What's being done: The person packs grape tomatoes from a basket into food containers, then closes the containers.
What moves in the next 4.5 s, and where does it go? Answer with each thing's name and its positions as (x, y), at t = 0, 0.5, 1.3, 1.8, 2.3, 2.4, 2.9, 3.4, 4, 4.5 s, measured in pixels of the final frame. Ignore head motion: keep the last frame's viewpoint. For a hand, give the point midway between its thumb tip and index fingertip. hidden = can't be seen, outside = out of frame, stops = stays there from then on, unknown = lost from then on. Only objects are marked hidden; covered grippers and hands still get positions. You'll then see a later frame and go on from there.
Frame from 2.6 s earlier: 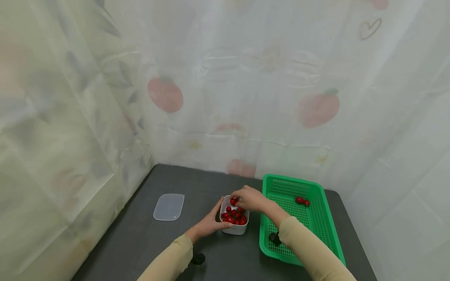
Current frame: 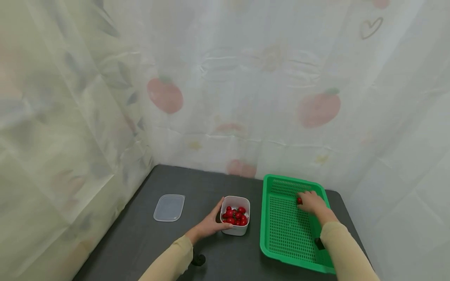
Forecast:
red grape tomato: (300, 201) (300, 201) (298, 203) (296, 205) (294, 209) (294, 209) (292, 211) (292, 212) (290, 207) (283, 198)

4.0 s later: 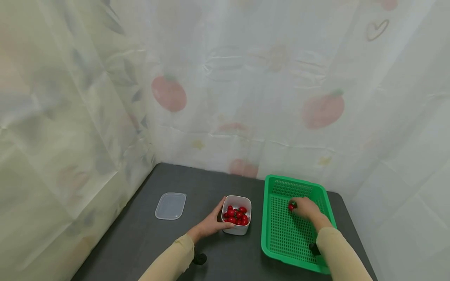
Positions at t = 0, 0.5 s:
red grape tomato: (291, 208) (284, 198)
right hand: (287, 209) (280, 200)

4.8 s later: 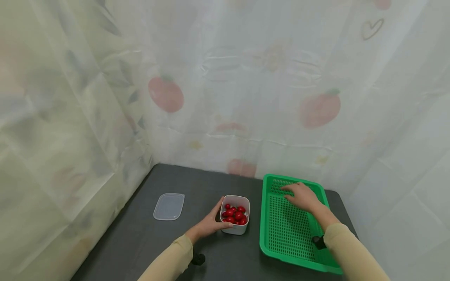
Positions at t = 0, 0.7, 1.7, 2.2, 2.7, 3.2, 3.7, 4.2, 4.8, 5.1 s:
red grape tomato: hidden hidden hidden hidden (298, 207) (292, 213) (287, 216) (288, 218) (285, 211) hidden
right hand: (279, 194) (294, 201) (295, 205) unknown

